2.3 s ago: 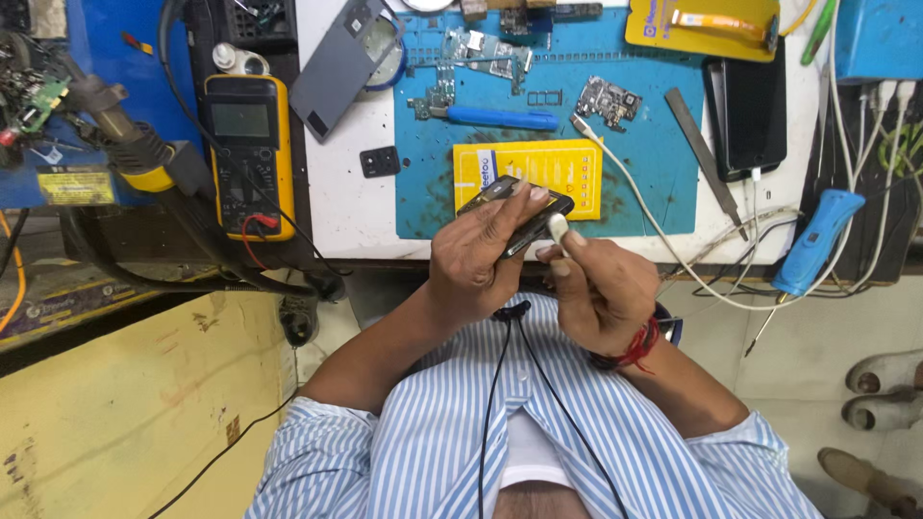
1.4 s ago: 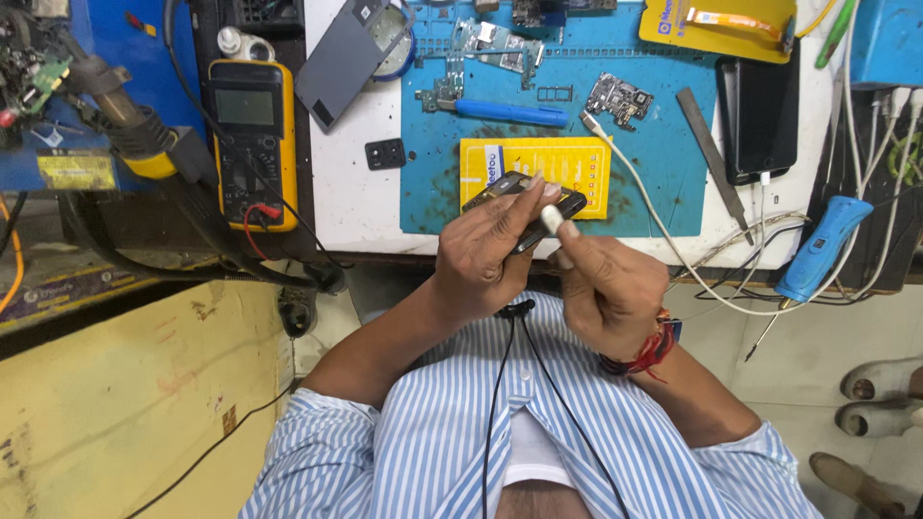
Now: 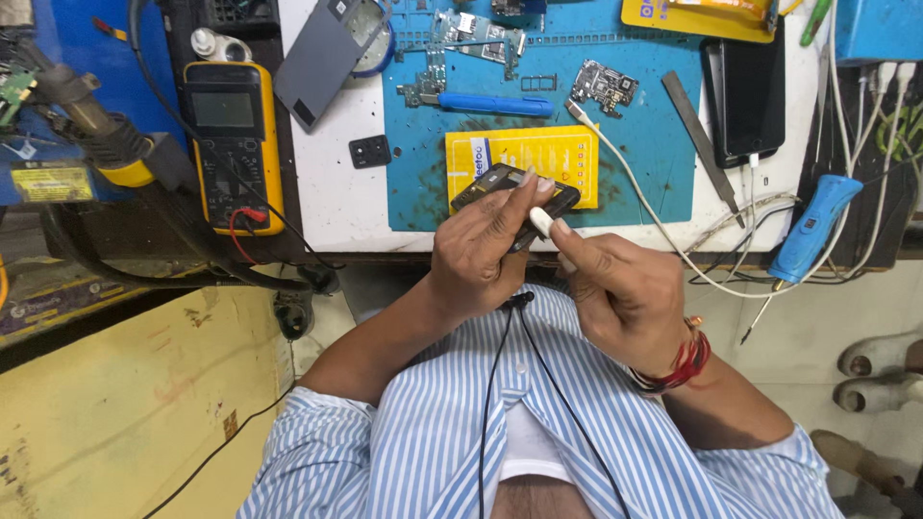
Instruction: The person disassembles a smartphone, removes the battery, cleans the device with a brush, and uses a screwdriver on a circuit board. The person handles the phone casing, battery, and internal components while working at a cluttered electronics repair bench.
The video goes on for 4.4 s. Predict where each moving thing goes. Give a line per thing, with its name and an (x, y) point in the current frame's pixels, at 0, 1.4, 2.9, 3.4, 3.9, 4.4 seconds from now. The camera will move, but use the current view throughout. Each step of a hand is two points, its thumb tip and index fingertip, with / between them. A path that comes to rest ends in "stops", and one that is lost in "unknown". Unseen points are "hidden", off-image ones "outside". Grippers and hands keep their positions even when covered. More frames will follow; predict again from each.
black smartphone with open back: (519, 199) (528, 301) (536, 190) (521, 221) (555, 178) (542, 173)
white and red toothbrush: (542, 221) (684, 103) stops
white USB charging cable: (666, 236) (692, 266) (668, 193) (664, 98) (700, 105) (731, 96)
left hand: (522, 235)/(533, 171) (535, 365)/(583, 362) (519, 199)/(536, 162) (527, 194)/(529, 144) (492, 212)/(504, 192) (492, 204)/(495, 185)
right hand: (579, 262)/(560, 222) (588, 113)/(599, 110) (573, 275)/(579, 280) (539, 237)/(527, 216) (569, 196)/(567, 178) (590, 188)/(586, 177)

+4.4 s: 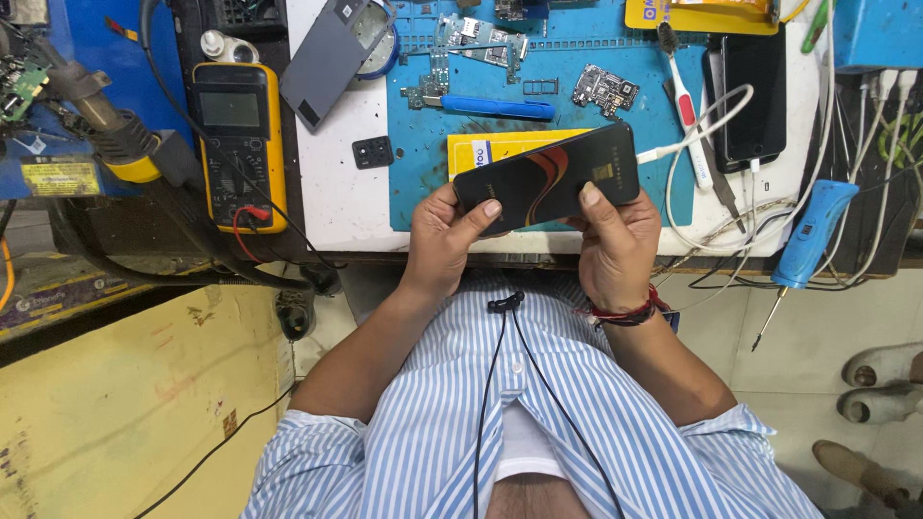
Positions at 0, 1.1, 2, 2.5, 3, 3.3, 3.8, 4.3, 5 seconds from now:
black smartphone with open back: (545, 177) (733, 32) (682, 13) (682, 13) (682, 13) (682, 13) (682, 13) (682, 13) hidden
white USB charging cable: (736, 104) (891, 92) (762, 119) stops
yellow Meetoo box: (505, 148) (505, 148) (505, 148) (505, 148) (522, 175) (483, 181) (304, 47) (302, 58) (302, 58)
blue utility knife: (495, 107) (495, 107) (495, 107) (480, 97) (491, 40) (507, 44) (517, 40) (576, 155) (578, 127)
green circuit board with metal shields: (483, 42) (483, 42) (483, 42) (483, 42) (478, 39) (488, 51) (491, 53) (535, 178) (538, 171)
left hand: (494, 207)/(498, 189) (496, 191)/(496, 170) (500, 193)/(500, 175) (521, 214)/(515, 191) (537, 224)/(521, 161) (488, 214)/(489, 196) (353, 73)/(334, 51) (477, 198)/(458, 155) (506, 194)/(511, 140)
right hand: (593, 193)/(589, 181) (801, 26)/(781, 24) outside (511, 112)/(498, 88) (503, 79)/(503, 32) (511, 85)/(518, 39) (514, 77)/(529, 41) (569, 182)/(562, 168) (581, 182)/(584, 142)

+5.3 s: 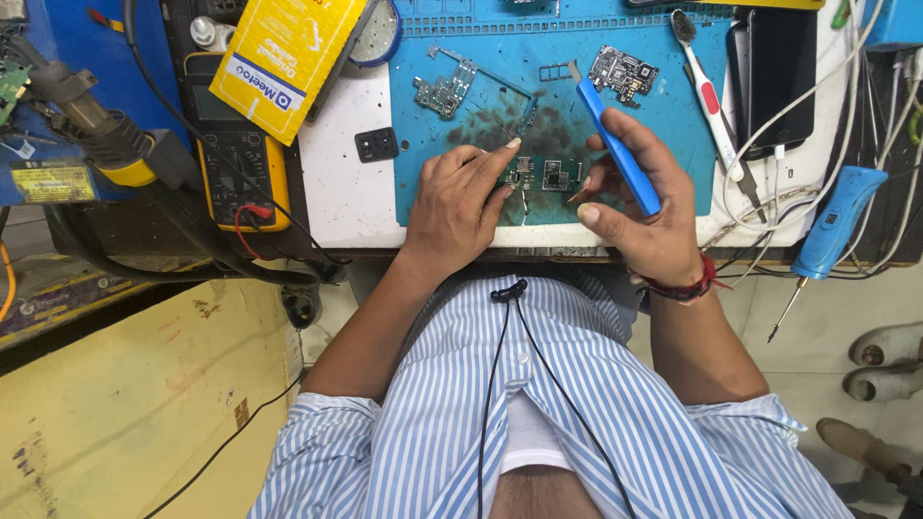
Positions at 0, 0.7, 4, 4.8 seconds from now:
white USB charging cable: (786, 111) (786, 111) hidden (735, 313)
blue utility knife: (617, 141) (636, 167) hidden (578, 259)
green circuit board with metal shields: (541, 174) (536, 174) (548, 198) (548, 198)
left hand: (508, 190)/(514, 139) (511, 192)/(514, 137) (552, 197)/(537, 131) (493, 145)/(500, 144)
right hand: (585, 216)/(613, 114) (580, 156)/(587, 147) unknown

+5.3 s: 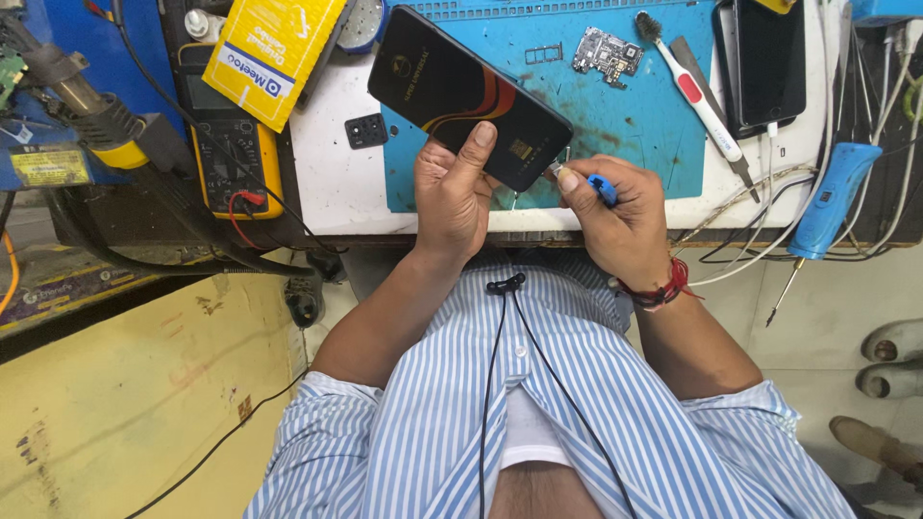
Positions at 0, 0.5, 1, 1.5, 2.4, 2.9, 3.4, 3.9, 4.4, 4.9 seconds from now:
black smartphone with open back: (470, 98) (484, 108) (470, 97) (489, 110) (524, 154) (518, 161) (523, 158) (523, 173) (565, 197) (560, 203)
white USB charging cable: (736, 268) (736, 269) (735, 271) (732, 269) (729, 273) (728, 273) (729, 273) (731, 273) (777, 236) (763, 255)
blue utility knife: (601, 189) (595, 189) (611, 210) (610, 204) (640, 206) (631, 209) (637, 206) (609, 214) (612, 279) (608, 285)
left hand: (483, 130)/(488, 116) (506, 149)/(513, 144) (494, 137)/(496, 128) (514, 152)/(523, 145) (498, 155)/(502, 132) (492, 156)/(494, 139) (497, 151)/(499, 133) (511, 171)/(511, 156) (520, 223)/(522, 218) (494, 213)/(512, 204)
right hand: (562, 178)/(555, 176) (560, 186)/(564, 191) (575, 216)/(578, 200) (574, 215)/(572, 185) (574, 208)/(574, 192) (568, 215)/(568, 200) (573, 211)/(573, 199) (567, 227)/(570, 204) (618, 229)/(614, 200) (588, 250)/(604, 206)

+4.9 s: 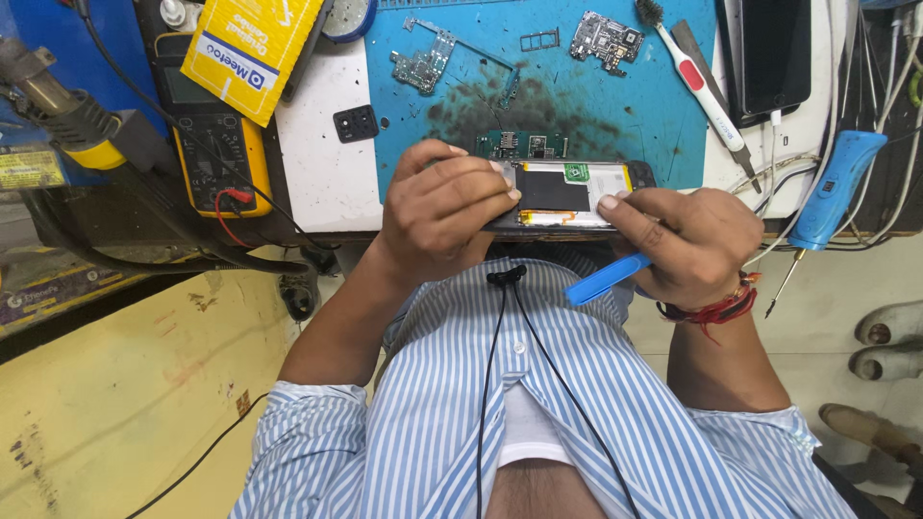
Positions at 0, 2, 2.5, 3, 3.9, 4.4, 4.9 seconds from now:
white USB charging cable: (772, 248) (661, 118) stops
blue utility knife: (609, 278) hidden (641, 157) (642, 151) (598, 155) stops
left hand: (492, 205)/(510, 197) (496, 161)/(481, 125) (502, 193)/(486, 198) (511, 167)/(497, 102) (511, 160)/(497, 110) stops

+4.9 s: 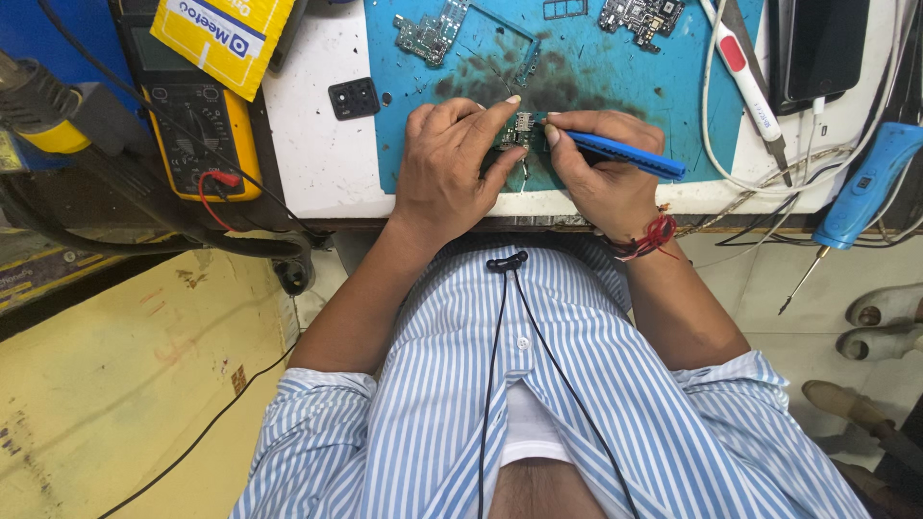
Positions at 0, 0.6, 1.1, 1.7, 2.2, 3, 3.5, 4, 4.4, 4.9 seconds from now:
blue utility knife: (622, 151) (624, 148) (622, 149) (622, 147) (621, 148) (673, 30) stops
green circuit board with metal shields: (526, 130) (527, 128) (526, 130) (526, 128) (526, 129) (541, 128) (539, 130) (535, 122) (537, 113) (542, 109)
right hand: (554, 129)/(555, 117) (555, 128)/(555, 116) (554, 128)/(555, 116) (554, 127)/(557, 114) (554, 127)/(555, 114) outside unknown

